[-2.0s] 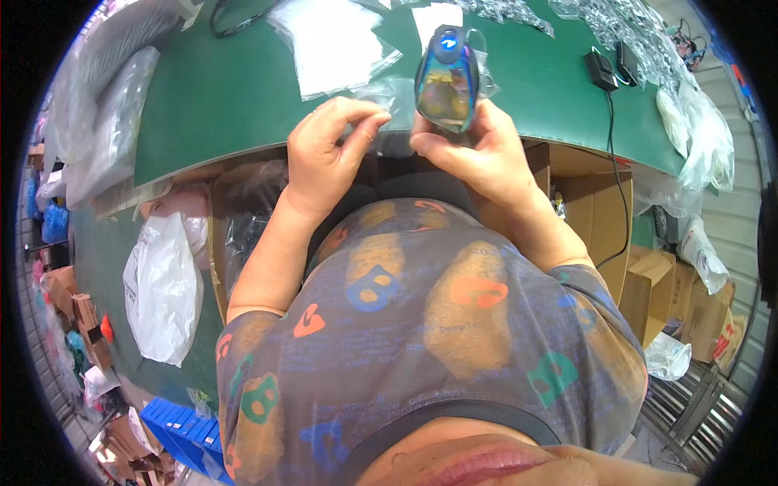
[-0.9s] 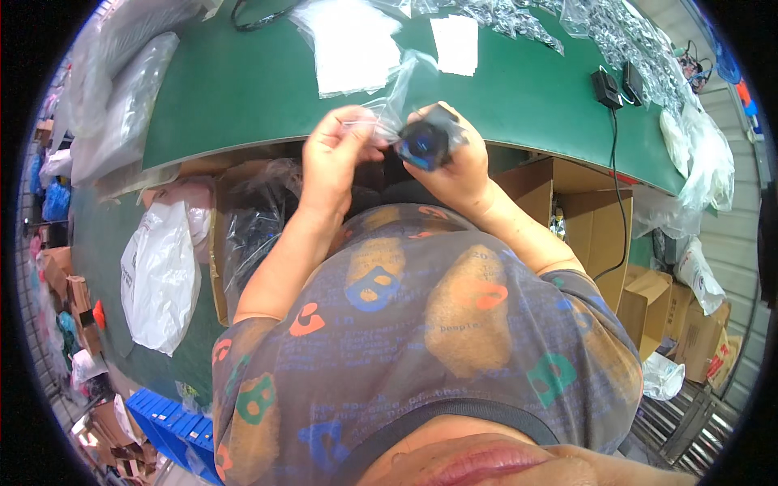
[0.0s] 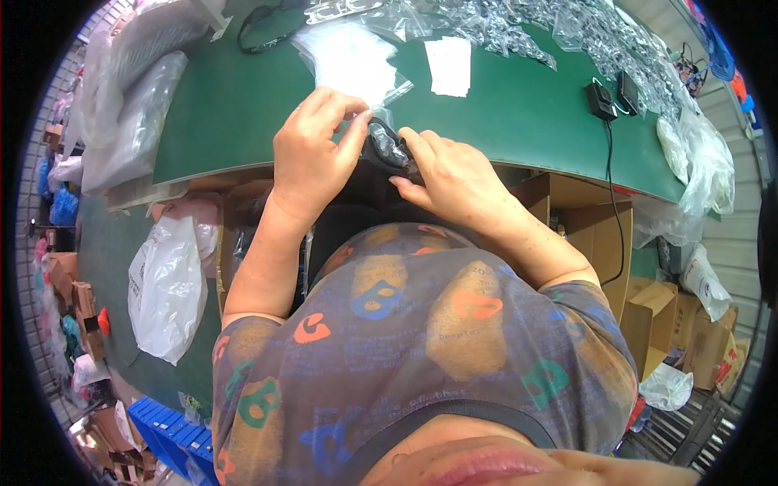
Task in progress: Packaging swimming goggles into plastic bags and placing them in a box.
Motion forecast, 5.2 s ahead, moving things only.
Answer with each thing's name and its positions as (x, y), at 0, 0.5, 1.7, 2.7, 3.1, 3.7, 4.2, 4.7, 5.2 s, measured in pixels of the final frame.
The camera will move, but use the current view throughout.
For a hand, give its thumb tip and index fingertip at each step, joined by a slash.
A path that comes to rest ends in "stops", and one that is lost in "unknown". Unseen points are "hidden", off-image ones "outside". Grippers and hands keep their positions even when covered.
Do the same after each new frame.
black swimming goggles with mirrored lenses: (387, 146) (395, 154) (386, 118) (328, 192) (323, 209) (350, 207) (366, 200) (383, 198) (376, 197)
clear plastic bag: (379, 117) (367, 110) (345, 118) (288, 170) (300, 196) (334, 201) (355, 189) (378, 184) (378, 197)
left hand: (364, 118)/(361, 113) (384, 146)/(384, 142) (378, 159)/(372, 155) (286, 175)/(327, 157) (318, 226)/(308, 212) (334, 211)/(337, 206) (351, 202)/(353, 199) (385, 201)/(377, 195) (373, 210)/(362, 212)
right hand: (403, 180)/(412, 139) (388, 171)/(402, 155) (394, 154)/(392, 143) (372, 231)/(346, 154) (352, 231)/(339, 215) (363, 202)/(350, 204) (368, 193)/(368, 188) (391, 182)/(387, 185) (388, 191)/(380, 181)

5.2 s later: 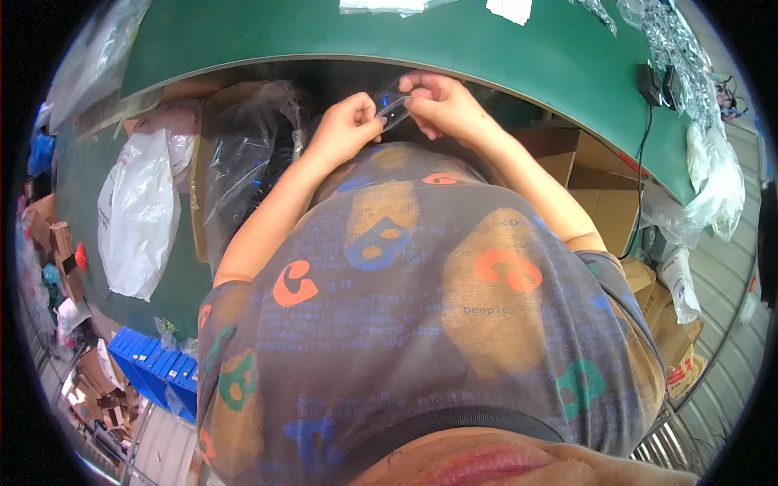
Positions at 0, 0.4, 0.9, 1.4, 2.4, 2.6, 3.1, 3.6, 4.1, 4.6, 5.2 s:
black swimming goggles with mirrored lenses: (389, 109) (370, 140) (377, 146) (383, 141) (396, 129) (381, 127) (380, 129) (398, 123) stops
clear plastic bag: (391, 109) (370, 139) (377, 144) (383, 117) (393, 121) (378, 122) (378, 126) (399, 115) stops
left hand: (382, 124)/(368, 125) (353, 141)/(334, 142) (378, 123)/(375, 118) (387, 130)/(385, 121) (366, 135)/(365, 131) (352, 124)/(333, 114) (380, 150)/(378, 101) (385, 113)/(394, 104) (386, 111)/(389, 85) stops
right hand: (407, 104)/(398, 92) (367, 103)/(369, 135) (370, 105)/(371, 135) (375, 96)/(368, 124) (411, 109)/(403, 110) (405, 119)/(400, 117) (411, 116)/(404, 114) (418, 104)/(412, 97) (420, 107)/(417, 99) (417, 110)/(415, 101) (413, 110)/(411, 99)

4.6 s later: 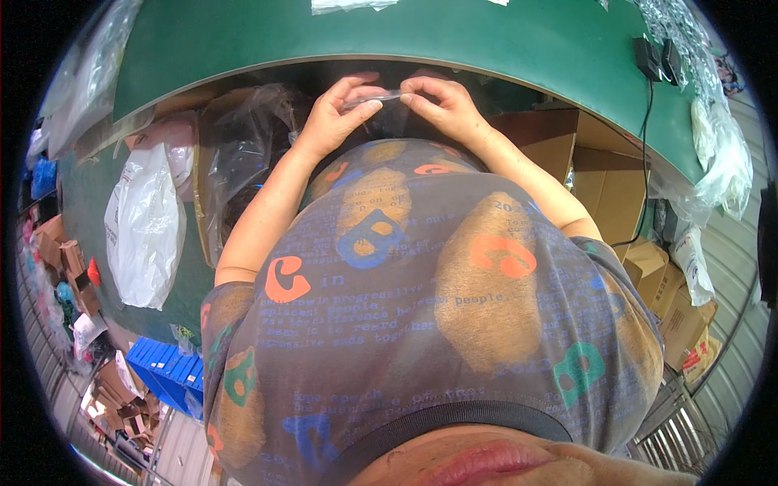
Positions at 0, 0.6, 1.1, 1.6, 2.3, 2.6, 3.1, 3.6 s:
clear plastic bag: (384, 107) (383, 105) (378, 124) (385, 119) (387, 105) (387, 100) (380, 103) (377, 113)
left hand: (377, 106)/(377, 79) (378, 105)/(379, 83) (368, 126)/(372, 127) (370, 119)/(372, 110) (368, 110)/(363, 105) (370, 98)/(364, 98) (359, 129)/(358, 114) (315, 98)/(322, 91)
right hand: (405, 103)/(402, 94) (401, 103)/(398, 92) (394, 121)/(390, 111) (367, 152)/(352, 109) (371, 141)/(362, 89) (368, 124)/(364, 102) (368, 128)/(364, 102) (372, 130)/(367, 104)

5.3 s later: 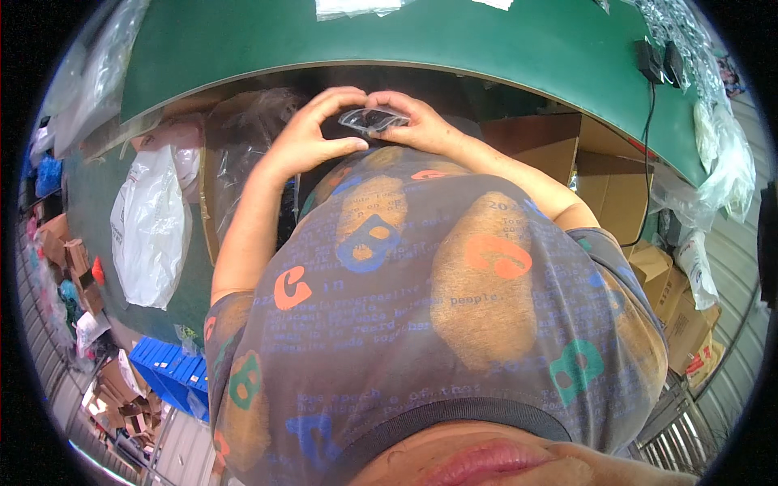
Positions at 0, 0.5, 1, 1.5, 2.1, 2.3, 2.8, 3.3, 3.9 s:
clear plastic bag: (373, 120) (386, 118) (384, 111) (387, 115) (401, 119) (398, 112) (394, 111) (397, 107) (396, 105)
left hand: (361, 145)/(363, 105) (366, 113)/(368, 112) (367, 94)/(370, 91) (382, 116)/(382, 107) (393, 125)/(397, 118) (393, 120)/(396, 114) stops
right hand: (376, 136)/(367, 109) (373, 144)/(363, 108) (400, 113)/(404, 99) (410, 115)/(410, 107) (418, 120)/(418, 111) (412, 119)/(411, 102) (409, 114)/(409, 101) (416, 111)/(413, 102) (411, 106)/(403, 102)

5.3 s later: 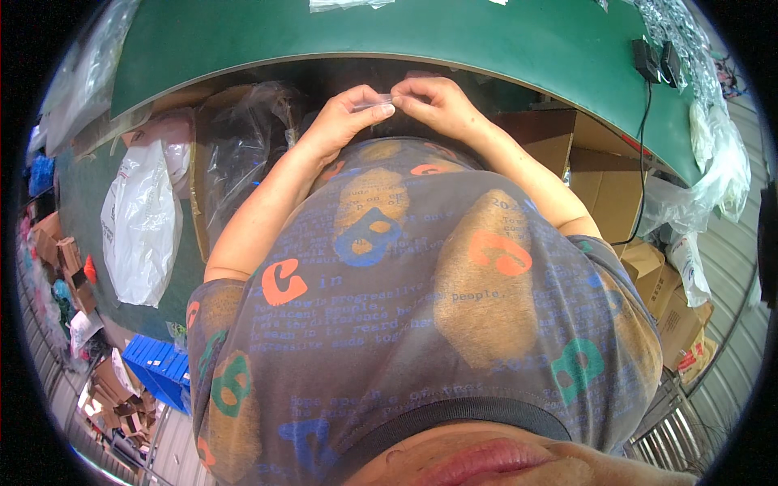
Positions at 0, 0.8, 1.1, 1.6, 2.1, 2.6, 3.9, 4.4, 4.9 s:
clear plastic bag: (383, 101) (383, 119) (374, 119) (374, 116) (370, 116) (370, 111) (372, 112) (372, 104) (373, 100)
left hand: (389, 111)/(386, 108) (373, 111)/(380, 98) (350, 119)/(356, 109) (353, 119)/(354, 115) (351, 115)/(352, 115) (385, 125)/(388, 104) (354, 110)/(354, 108) (387, 124)/(386, 98) (390, 110)/(387, 90)
right hand: (397, 104)/(394, 97) (393, 117)/(391, 119) (391, 114)/(390, 118) (390, 113)/(391, 117) (389, 116)/(390, 115) (394, 115)/(390, 106) (389, 115)/(389, 108) (392, 109)/(390, 101) (395, 102)/(392, 92)

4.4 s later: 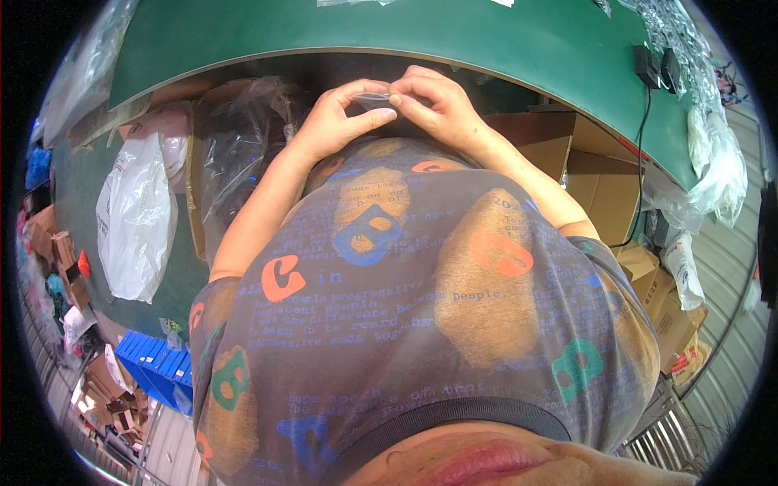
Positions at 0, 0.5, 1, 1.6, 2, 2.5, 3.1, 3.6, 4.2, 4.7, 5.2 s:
black swimming goggles with mirrored lenses: hidden hidden hidden hidden hidden (382, 89) (420, 123) (652, 221) hidden hidden hidden
clear plastic bag: (374, 100) (375, 96) (377, 95) (375, 95) (373, 103) (382, 88) (420, 122) (659, 220) hidden hidden hidden
black swimming goggles with mirrored lenses: hidden hidden hidden hidden hidden hidden hidden hidden outside outside (365, 43)
left hand: (389, 120)/(389, 94) (392, 106)/(389, 86) (396, 110)/(388, 85) (398, 112)/(389, 81) (399, 120)/(391, 88) (396, 107)/(386, 77) (394, 128)/(392, 124) outside unknown
right hand: (395, 105)/(393, 97) (397, 98)/(395, 88) (396, 98)/(391, 92) (391, 98)/(387, 93) (381, 102)/(384, 98) (407, 98)/(404, 91) (448, 135)/(436, 123) (690, 248)/(687, 245) (649, 94)/(651, 70) outside outside

